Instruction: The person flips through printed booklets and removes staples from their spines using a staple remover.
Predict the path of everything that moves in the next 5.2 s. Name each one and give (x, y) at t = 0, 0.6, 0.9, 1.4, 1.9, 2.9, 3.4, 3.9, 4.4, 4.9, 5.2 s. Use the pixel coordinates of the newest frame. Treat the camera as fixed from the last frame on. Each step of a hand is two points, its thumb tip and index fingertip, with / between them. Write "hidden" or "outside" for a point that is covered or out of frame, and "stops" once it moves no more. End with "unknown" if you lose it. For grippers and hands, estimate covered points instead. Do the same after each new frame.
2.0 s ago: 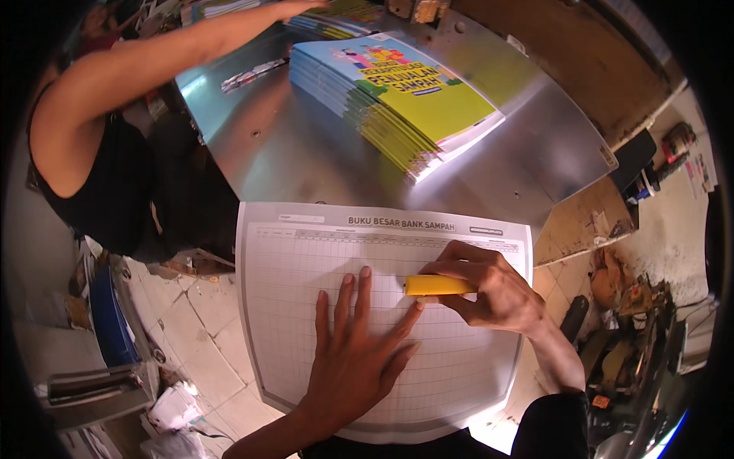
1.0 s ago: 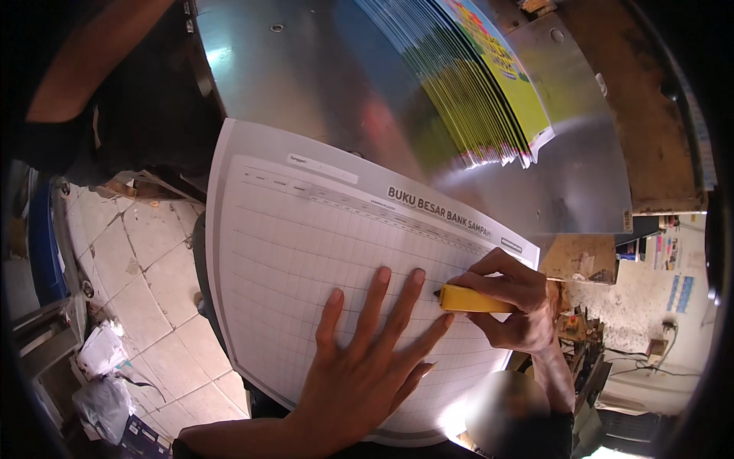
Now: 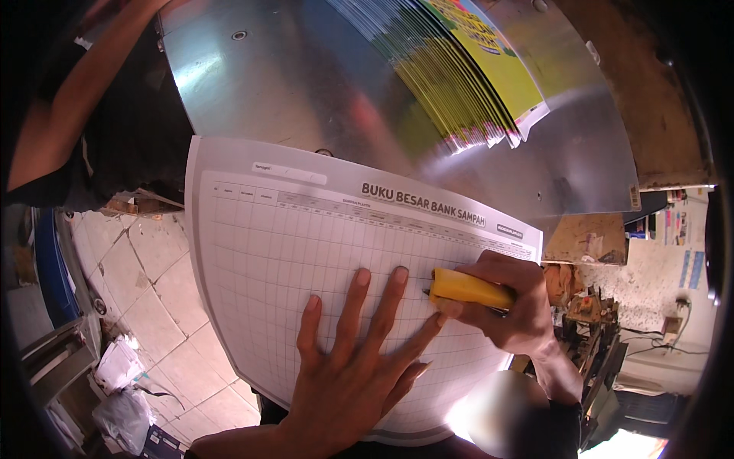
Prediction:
yellow stapler with staple remover: (473, 291) (478, 300) (473, 302) (473, 301) (460, 311) (515, 282) (479, 344) (498, 401) (489, 401) (484, 399) (454, 386)
left hand: (417, 369)/(435, 319) (422, 369)/(433, 321) (421, 370)/(437, 319) (421, 373)/(435, 320) (422, 372)/(437, 325) (416, 349)/(428, 305) (450, 363)/(454, 326) (448, 393)/(475, 372) (432, 399)/(474, 376) (427, 401)/(464, 382) (382, 398)/(442, 373)
right hand: (450, 305)/(448, 271) (460, 311)/(462, 271) (461, 310)/(453, 279) (459, 315)/(451, 279) (457, 316)/(443, 293) (559, 282)/(498, 238) (525, 351)/(499, 288) (470, 398)/(516, 366) (463, 386)/(491, 369) (468, 384)/(484, 366) (494, 396)/(507, 364)

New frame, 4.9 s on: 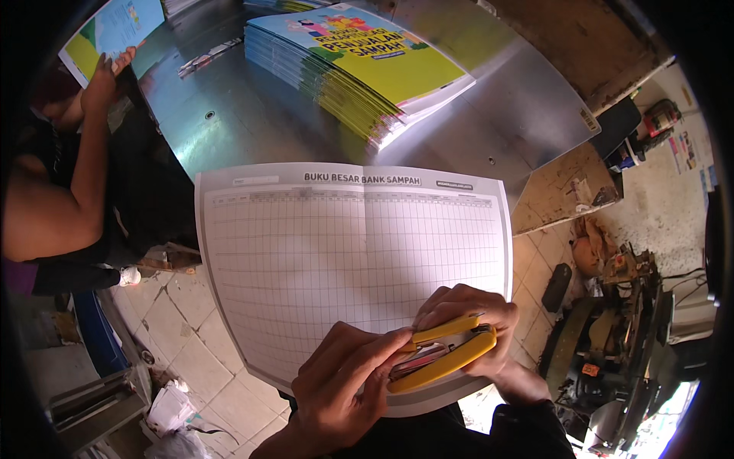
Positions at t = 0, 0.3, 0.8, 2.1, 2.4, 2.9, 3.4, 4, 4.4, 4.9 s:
yellow stapler with staple remover: (443, 352) (409, 341) (401, 358) (395, 306) (385, 307) (380, 312) (369, 309) (375, 312) (356, 309) (370, 303)
left hand: (384, 356)/(399, 328) (350, 360)/(384, 324) (353, 373)/(391, 343) (397, 358)/(377, 334) (397, 359)/(375, 341) (393, 362)/(378, 350) (374, 354)/(361, 343) (378, 357)/(363, 349) (363, 352)/(352, 348) (376, 353)/(369, 345)
right hand: (440, 346)/(425, 315) (443, 344)/(435, 305) (433, 365)/(419, 329) (401, 340)/(397, 313) (393, 334)/(389, 313) (390, 332)/(385, 314) (400, 323)/(378, 327) (375, 341)/(378, 320) (367, 350)/(369, 315) (377, 333)/(384, 301)

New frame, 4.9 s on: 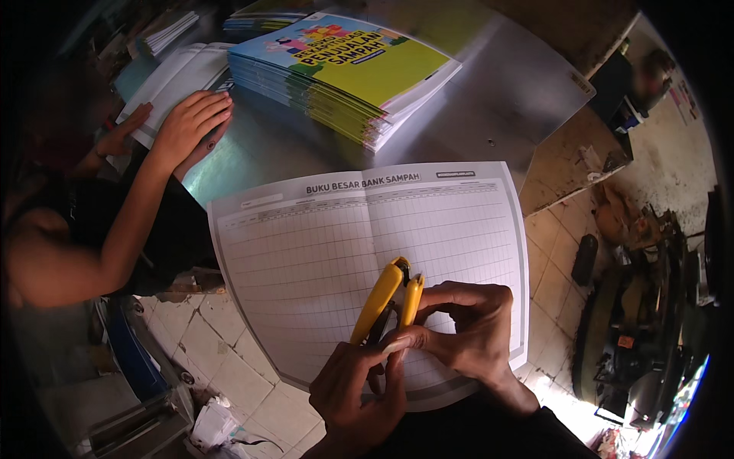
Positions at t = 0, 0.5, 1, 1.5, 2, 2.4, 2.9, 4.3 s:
yellow stapler with staple remover: (388, 304) (392, 311) (392, 313) (400, 329) (467, 358) (454, 319) (448, 326) (446, 333)
left hand: (399, 352)/(389, 345) (401, 357)/(386, 345) (397, 355)/(384, 343) (387, 350)/(389, 341) (421, 368)/(431, 344) (413, 359)/(387, 306) (414, 349)/(396, 298) (415, 352)/(378, 295)
right hand: (395, 334)/(400, 302) (399, 333)/(396, 319) (396, 334)/(390, 321) (429, 322)/(417, 300) (460, 395)/(442, 345) (437, 338)/(430, 304) (454, 332)/(422, 311) (447, 339)/(422, 317)

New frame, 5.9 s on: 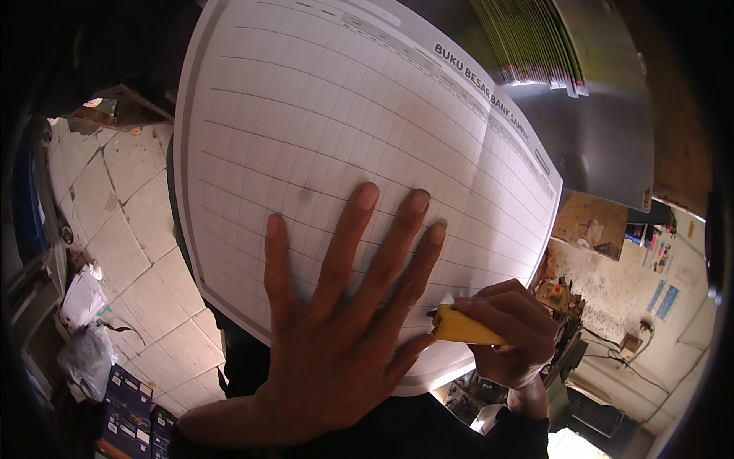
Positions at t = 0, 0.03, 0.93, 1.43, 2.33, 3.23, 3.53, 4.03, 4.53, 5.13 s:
yellow stapler with staple remover: (469, 327) (469, 327) (448, 335) (447, 345) (488, 271) (539, 294) (536, 297) (530, 290) (544, 298) (542, 297)
left hand: (416, 338)/(428, 246) (416, 338)/(428, 246) (431, 355)/(416, 239) (412, 363)/(415, 235) (475, 314)/(434, 227) (486, 325)/(549, 314) (481, 322)/(549, 310) (463, 332)/(524, 313) (491, 342)/(535, 318) (504, 330)/(520, 313)
right hand: (459, 328)/(461, 303) (461, 327)/(460, 303) (439, 338)/(439, 329) (435, 343)/(442, 344) (573, 343)/(589, 297) (536, 330)/(543, 303) (538, 328)/(539, 309) (536, 326)/(531, 304) (508, 356)/(557, 313) (511, 350)/(552, 325)

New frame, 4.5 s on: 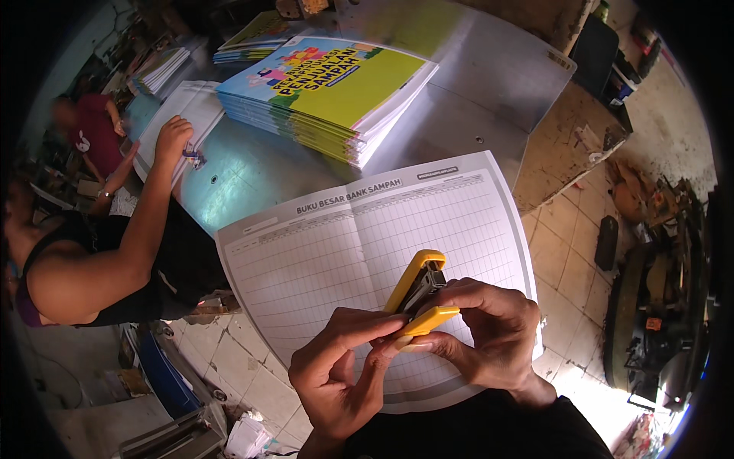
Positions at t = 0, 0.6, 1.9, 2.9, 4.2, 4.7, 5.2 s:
yellow stapler with staple remover: (420, 296) (416, 297) (414, 295) (448, 323) (658, 250) (432, 334) (447, 332)
open ledger booklet with blue and green cover: (368, 279) (368, 279) (368, 279) (368, 279) (247, 240) (371, 296) (396, 283)
left hand: (395, 343)/(395, 317) (393, 333)/(386, 318) (411, 335)/(401, 315) (401, 299)/(404, 276) (179, 412)/(179, 378) (387, 392)/(371, 373) outside/(463, 432)
right hand: (419, 349)/(425, 302) (416, 344)/(419, 314) (428, 317)/(427, 297) (463, 321)/(446, 282) (657, 248)/(645, 192) (428, 349)/(405, 324) (454, 339)/(420, 324)

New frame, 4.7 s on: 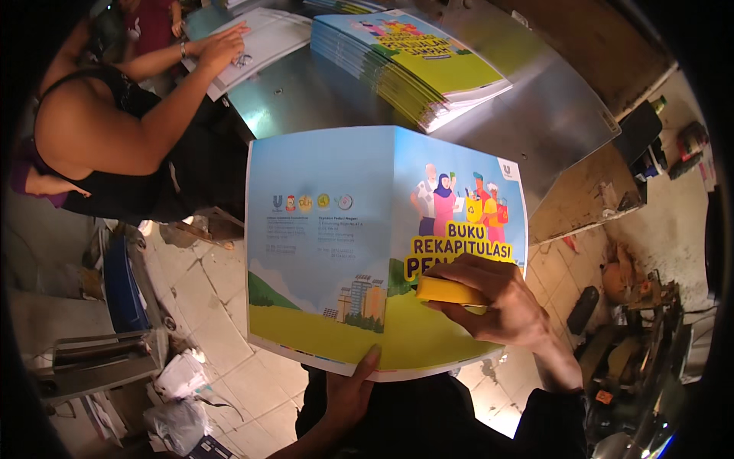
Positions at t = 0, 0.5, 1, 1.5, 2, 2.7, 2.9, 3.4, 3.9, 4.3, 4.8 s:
yellow stapler with staple remover: (455, 291) (462, 299) (464, 304) (456, 322) (473, 235) (473, 235) (473, 235) (475, 222) (458, 219) stops
open ledger booklet with blue and green cover: (388, 252) (416, 247) stops
left hand: (372, 354)/(357, 332) (424, 437)/(445, 410) (430, 324)/(433, 274) (430, 329)/(436, 273) (427, 335)/(434, 268) (428, 335)/(433, 265) (427, 331)/(433, 264) (427, 300)/(427, 250) stops
right hand: (442, 308)/(433, 275) (462, 311)/(440, 284) (469, 319)/(442, 289) (457, 317)/(440, 302) (462, 298)/(450, 269) (443, 326)/(434, 313) (500, 374)/(498, 366) (473, 247)/(467, 209) (472, 236)/(444, 204) (472, 232)/(443, 204) (465, 241)/(440, 203)

